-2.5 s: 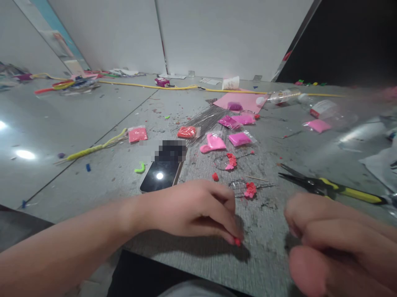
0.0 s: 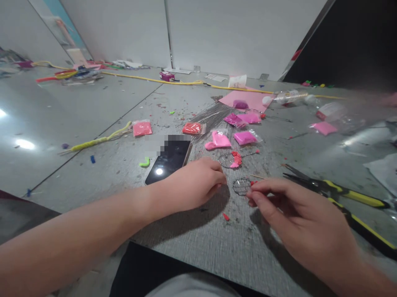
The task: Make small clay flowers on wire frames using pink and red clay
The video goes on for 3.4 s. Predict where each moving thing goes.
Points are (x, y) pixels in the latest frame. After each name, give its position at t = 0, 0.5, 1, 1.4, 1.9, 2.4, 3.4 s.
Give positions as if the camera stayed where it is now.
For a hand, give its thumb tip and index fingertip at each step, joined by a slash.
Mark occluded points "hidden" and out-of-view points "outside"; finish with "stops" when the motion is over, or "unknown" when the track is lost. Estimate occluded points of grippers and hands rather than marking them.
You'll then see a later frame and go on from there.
small red clay flower bud: (226, 217) (226, 217) hidden hidden hidden (229, 220) (262, 215)
flat red clay petal: hidden (251, 194) (251, 205) (251, 215) (282, 240) (285, 219) (284, 230)
left hand: (219, 186)/(226, 191) (243, 193)/(241, 199) (253, 210)/(253, 217) (248, 221)/(246, 225) (244, 219)/(247, 218) (230, 220)/(226, 221) (264, 239)/(263, 222)
right hand: (255, 194)/(251, 194) (262, 200)/(252, 197) (267, 217)/(246, 205) (252, 215)/(250, 216) (268, 230)/(274, 221) (268, 210)/(274, 206) (277, 226)/(282, 235)

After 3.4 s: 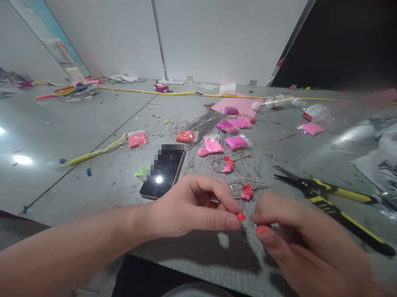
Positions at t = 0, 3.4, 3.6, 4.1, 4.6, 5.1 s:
red clay lump: hidden hidden hidden (211, 193) (233, 195) (233, 205)
small red clay flower bud: (241, 217) (239, 230) (227, 219) (211, 211) stops
left hand: (243, 239)/(240, 223) (237, 239)/(244, 239) (224, 215)/(230, 220) (211, 194)/(219, 183) (237, 204)/(241, 192) (239, 219)/(247, 206)

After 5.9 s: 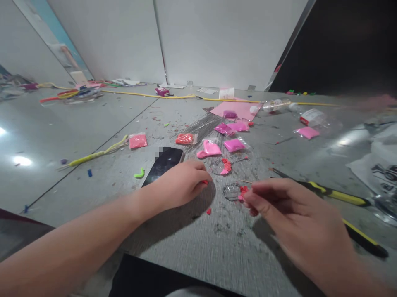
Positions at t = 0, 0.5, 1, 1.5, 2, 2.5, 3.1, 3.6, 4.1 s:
red clay lump: (206, 182) (207, 174) stops
flat red clay petal: hidden hidden (233, 211) (225, 214) (228, 217) hidden hidden hidden (248, 241)
left hand: (206, 184)/(212, 186) (234, 206)/(230, 209) (236, 211)/(231, 216) (229, 214)/(224, 219) (233, 220)/(225, 224) (233, 221)/(226, 225) (232, 225)/(225, 231) (229, 240)/(224, 245) (235, 223)/(230, 227)
right hand: (247, 195)/(250, 191) (243, 214)/(234, 213) (247, 221)/(232, 215) (242, 226)/(225, 220) (241, 221)/(228, 220) (240, 227)/(223, 221) (239, 235)/(225, 228) (237, 239)/(230, 244) (235, 237)/(243, 242)

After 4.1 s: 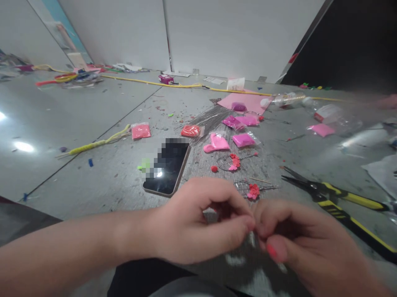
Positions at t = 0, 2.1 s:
left hand: (258, 229)/(250, 232) (243, 181)/(235, 182)
right hand: (261, 248)/(263, 248) (273, 210)/(270, 205)

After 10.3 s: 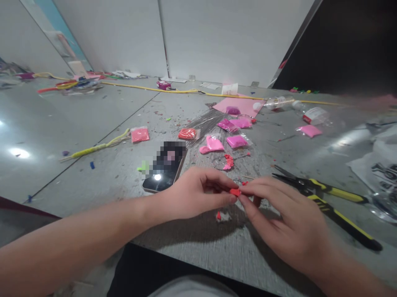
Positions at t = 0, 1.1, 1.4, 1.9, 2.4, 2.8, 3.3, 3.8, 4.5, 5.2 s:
red clay lump: (235, 192) (211, 178) (205, 178) (222, 183) (234, 193) (232, 191) (213, 180) stops
left hand: (242, 200)/(239, 193) (209, 181)/(217, 179) (225, 177)/(223, 178) (221, 185)/(224, 181) (238, 197)/(232, 194) (238, 196)/(237, 191) (217, 184)/(215, 185) (190, 158)/(180, 139) (182, 149)/(173, 138) (170, 164)/(177, 137)
right hand: (246, 197)/(241, 194) (249, 187)/(249, 183) (245, 192)/(247, 188) (248, 190)/(244, 187) (245, 194)/(237, 190) (244, 196)/(237, 195) (248, 190)/(240, 188) (243, 193)/(237, 187) (249, 188)/(243, 181) (242, 191)/(247, 194)

